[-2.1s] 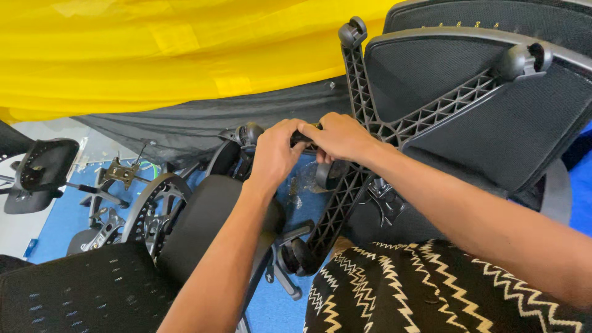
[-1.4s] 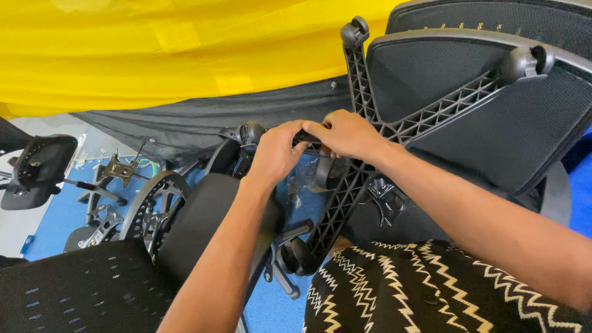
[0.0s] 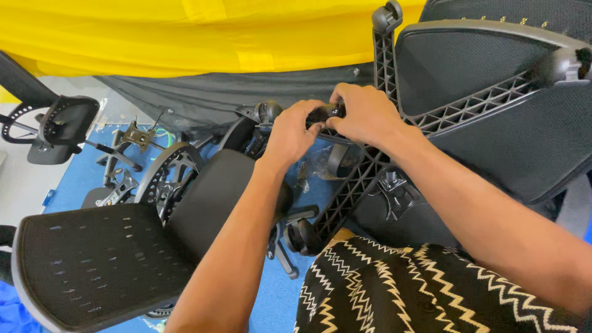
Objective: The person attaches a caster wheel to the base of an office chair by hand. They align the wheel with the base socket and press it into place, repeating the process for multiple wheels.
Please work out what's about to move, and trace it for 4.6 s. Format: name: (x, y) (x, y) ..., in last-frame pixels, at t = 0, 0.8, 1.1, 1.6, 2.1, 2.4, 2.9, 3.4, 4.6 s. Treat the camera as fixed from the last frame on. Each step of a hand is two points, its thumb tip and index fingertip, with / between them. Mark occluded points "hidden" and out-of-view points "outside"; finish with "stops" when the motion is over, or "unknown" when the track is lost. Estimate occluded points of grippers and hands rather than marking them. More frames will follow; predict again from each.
small glossy black hand tool: (326, 113) (331, 113) (336, 114) (334, 114) (338, 112) (335, 114) (341, 117) (335, 125) (333, 123)
left hand: (321, 128)/(323, 107) (328, 124)/(327, 99) (328, 126)/(330, 104) (328, 129)/(323, 103) (324, 123)/(330, 103) (326, 126)/(324, 105) (325, 129)/(328, 112) (314, 117)/(319, 124) (316, 115)/(321, 116)
right hand: (328, 125)/(338, 103) (339, 93)/(344, 130) (337, 127)/(344, 102) (338, 114)/(352, 124) (333, 123)/(348, 105) (336, 115)/(352, 129) (338, 124)/(355, 115) (336, 112)/(354, 140) (325, 133)/(340, 118)

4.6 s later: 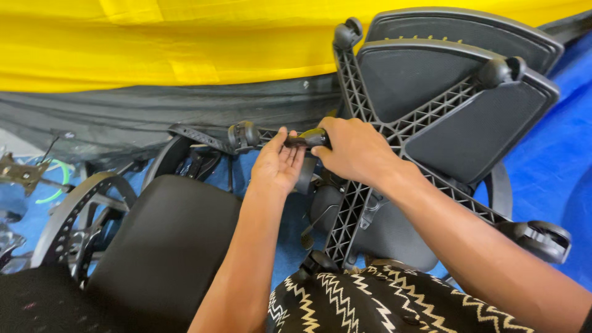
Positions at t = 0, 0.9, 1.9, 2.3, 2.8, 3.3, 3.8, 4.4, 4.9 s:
small glossy black hand tool: (309, 139) (320, 151) (316, 141) (317, 141) (305, 146) (313, 145) (312, 144) (312, 148) (306, 141)
left hand: (283, 130)/(286, 132) (297, 136)/(301, 138) (290, 135)/(292, 136) (289, 135)/(294, 134) (285, 135)/(294, 133) (285, 135)/(291, 135) (289, 132)/(294, 135) (289, 137)/(297, 133) (286, 132)/(297, 126)
right hand: (313, 151)/(324, 135) (328, 166)/(337, 137) (317, 143)/(332, 161) (317, 147)/(325, 162) (305, 143)/(315, 175) (312, 150)/(321, 172) (313, 149)/(322, 170) (318, 131)/(320, 167) (315, 132)/(327, 162)

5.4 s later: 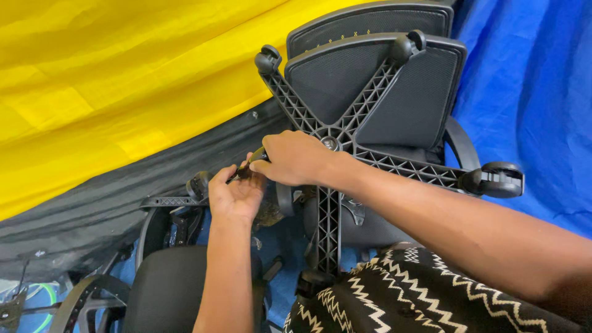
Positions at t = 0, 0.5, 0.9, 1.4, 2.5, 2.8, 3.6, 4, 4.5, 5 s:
small glossy black hand tool: (254, 162) (252, 165) (257, 166) (258, 175) (251, 175) (253, 177) (257, 171) (253, 171) (248, 179) (247, 181)
left hand: (233, 165)/(243, 161) (232, 165)/(240, 166) (237, 163)/(241, 167) (236, 167)/(239, 167) (229, 180)/(239, 169) (235, 168)/(237, 170) (235, 171)/(240, 169) (232, 175)/(242, 166) (230, 171)/(239, 169) (229, 170)/(237, 173)
right hand: (254, 168)/(273, 156) (256, 171)/(274, 159) (268, 174)/(275, 156) (269, 188)/(278, 173) (248, 184)/(270, 187) (264, 192)/(266, 169) (251, 175)/(275, 181) (247, 170)/(274, 190) (248, 187)/(265, 177) (249, 197)/(262, 177)

